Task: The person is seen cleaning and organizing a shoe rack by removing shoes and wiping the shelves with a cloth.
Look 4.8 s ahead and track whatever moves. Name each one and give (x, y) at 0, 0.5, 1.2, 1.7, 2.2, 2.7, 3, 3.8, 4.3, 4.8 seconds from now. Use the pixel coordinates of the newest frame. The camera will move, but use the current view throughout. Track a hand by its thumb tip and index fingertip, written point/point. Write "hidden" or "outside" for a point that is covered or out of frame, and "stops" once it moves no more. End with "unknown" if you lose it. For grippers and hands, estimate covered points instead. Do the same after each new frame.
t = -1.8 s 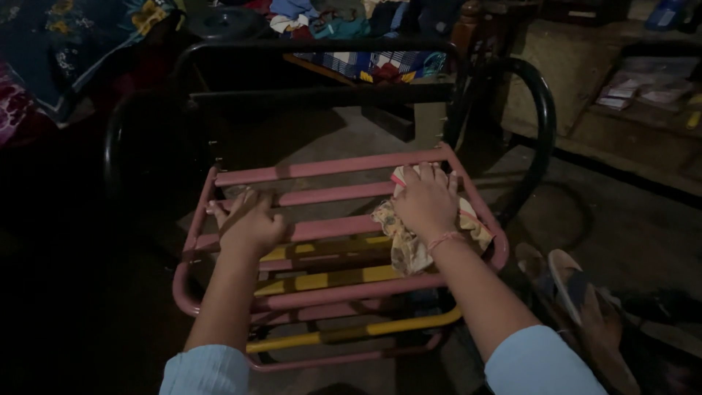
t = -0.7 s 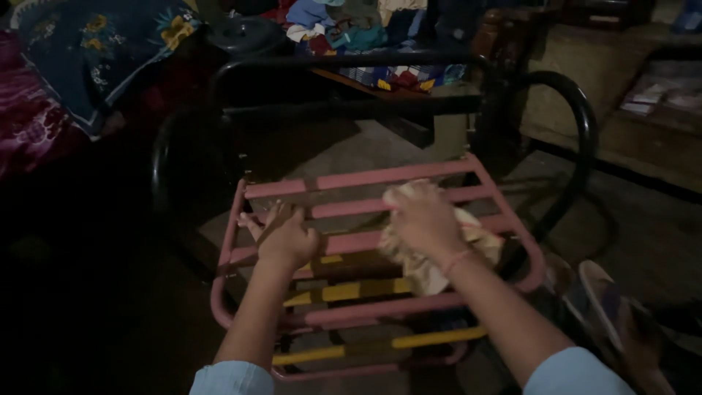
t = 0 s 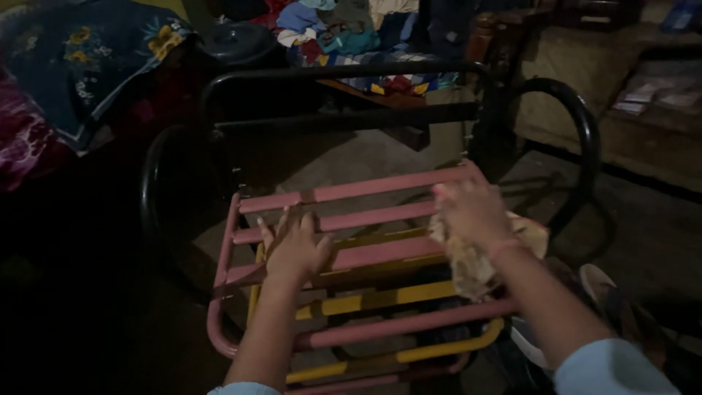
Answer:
beige patterned cloth with red trim: (483, 239) (391, 252) (394, 252) (480, 237) (404, 247) (409, 253) (452, 243) (441, 244) (401, 249) (483, 239)
left hand: (328, 236)/(309, 212) (328, 237)/(311, 212) (326, 240)/(307, 209) (324, 236)/(305, 209) (327, 234)/(309, 208) (346, 226)/(336, 192) (343, 234)/(334, 205) stops
right hand: (436, 201)/(432, 192) (352, 227)/(338, 210) (347, 232)/(345, 213) (444, 200)/(448, 176) (354, 224)/(350, 203) (367, 224)/(366, 219) (404, 219)/(399, 204) (398, 216)/(393, 193) (363, 228)/(361, 200) (441, 212)/(451, 184)

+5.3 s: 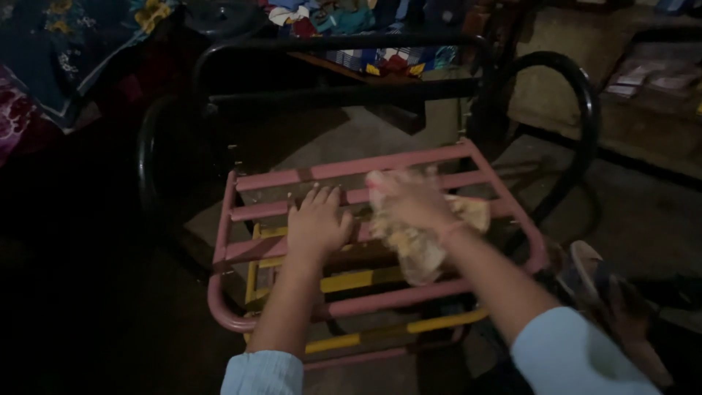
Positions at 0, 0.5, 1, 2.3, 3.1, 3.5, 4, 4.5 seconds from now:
beige patterned cloth with red trim: (424, 224) (410, 226) (468, 212) (449, 195) (437, 204) (458, 196) (412, 203) (443, 200)
left hand: (346, 212)/(334, 187) (347, 214)/(336, 190) (346, 212)/(333, 186) (377, 190)/(344, 163) (375, 191)/(347, 165) (371, 187)/(346, 164) (368, 185)/(349, 163) (365, 186)/(349, 162)
right hand: (384, 202)/(372, 175) (370, 192)/(368, 184) (431, 189)/(434, 160) (409, 167)/(423, 137) (394, 179)/(401, 151) (417, 172)/(419, 145) (376, 185)/(367, 157) (403, 176)/(409, 148)

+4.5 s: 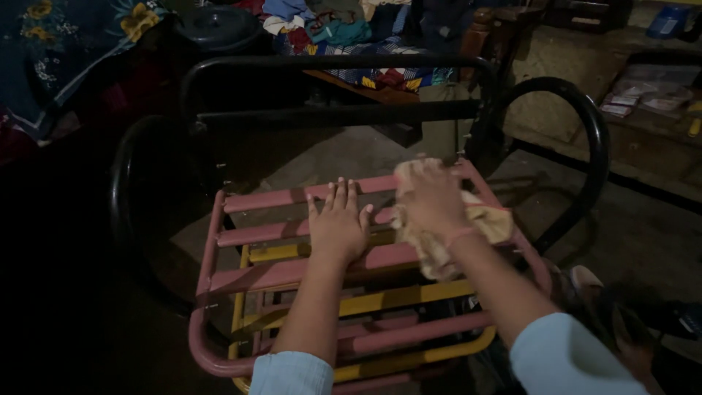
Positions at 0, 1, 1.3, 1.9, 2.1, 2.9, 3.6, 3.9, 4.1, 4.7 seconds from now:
beige patterned cloth with red trim: (446, 221) (423, 225) (474, 214) (459, 218) (463, 215) (456, 220) (460, 219) (414, 224) (463, 214) (421, 230)
right hand: (405, 195)/(411, 166) (383, 200)/(384, 170) (432, 187)/(437, 159) (408, 191)/(409, 170) (429, 183)/(436, 158) (412, 195)/(420, 165) (419, 193)/(428, 164) (375, 202)/(365, 176) (420, 190)/(422, 161) (379, 205)/(378, 174)

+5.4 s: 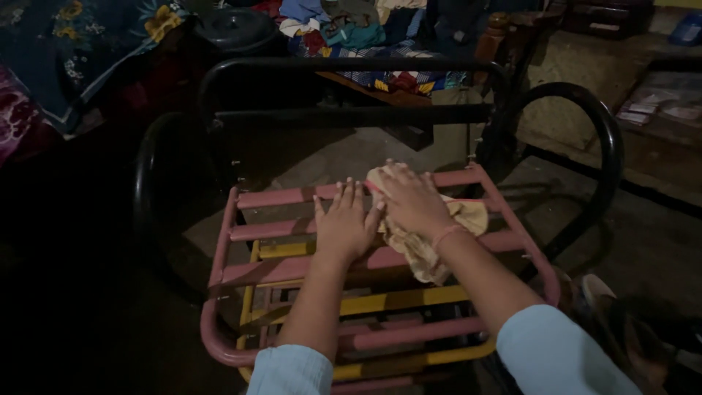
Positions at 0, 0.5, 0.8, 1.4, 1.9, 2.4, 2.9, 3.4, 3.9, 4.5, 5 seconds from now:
beige patterned cloth with red trim: (426, 223) (441, 225) (432, 222) (422, 231) (473, 220) (465, 222) (421, 231) (482, 220) (436, 228) (425, 227) (469, 218)
right hand: (385, 196)/(384, 169) (403, 200)/(403, 178) (386, 196)/(387, 170) (383, 204)/(381, 175) (435, 195)/(446, 166) (420, 198)/(423, 168) (379, 202)/(379, 176) (443, 192)/(454, 163) (395, 206)/(392, 174) (385, 201)/(391, 172) (431, 192)/(439, 165)

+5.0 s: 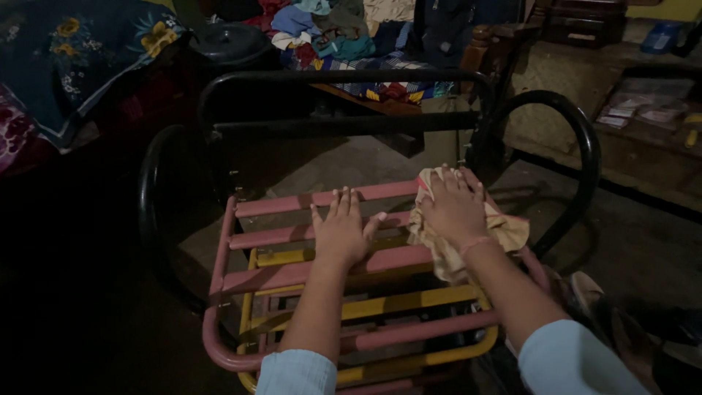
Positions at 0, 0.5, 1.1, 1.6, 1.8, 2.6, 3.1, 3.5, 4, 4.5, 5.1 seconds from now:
beige patterned cloth with red trim: (463, 225) (440, 231) (424, 235) (464, 225) (427, 236) (422, 235) (470, 227) (436, 234) (433, 235) (478, 228) (425, 239)
right hand: (425, 200)/(433, 173) (394, 209)/(392, 180) (387, 212)/(389, 182) (425, 200)/(436, 173) (386, 211)/(394, 181) (383, 214)/(386, 183) (430, 202)/(441, 174) (394, 212)/(394, 182) (393, 211)/(401, 180) (436, 203)/(443, 175) (390, 217)/(392, 186)

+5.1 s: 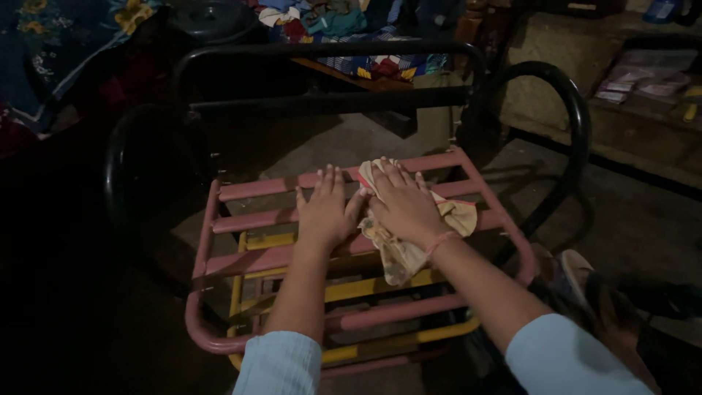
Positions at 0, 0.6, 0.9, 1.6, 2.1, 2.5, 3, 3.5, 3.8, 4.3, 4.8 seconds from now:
beige patterned cloth with red trim: (410, 219) (454, 208) (406, 225) (426, 218) (428, 218) (433, 216) (403, 220) (444, 215) (444, 212) (404, 217) (405, 217)
left hand: (364, 191)/(335, 166) (370, 196)/(335, 167) (364, 199)/(336, 177) stops
right hand: (374, 198)/(377, 166) (426, 187)/(433, 157) (371, 206)/(373, 172) (391, 198)/(401, 164) (395, 201)/(395, 167) (396, 193)/(405, 164) (364, 202)/(360, 174) (412, 192)/(414, 162) (412, 186)/(419, 157) (367, 198)/(369, 169) (368, 199)/(372, 169)

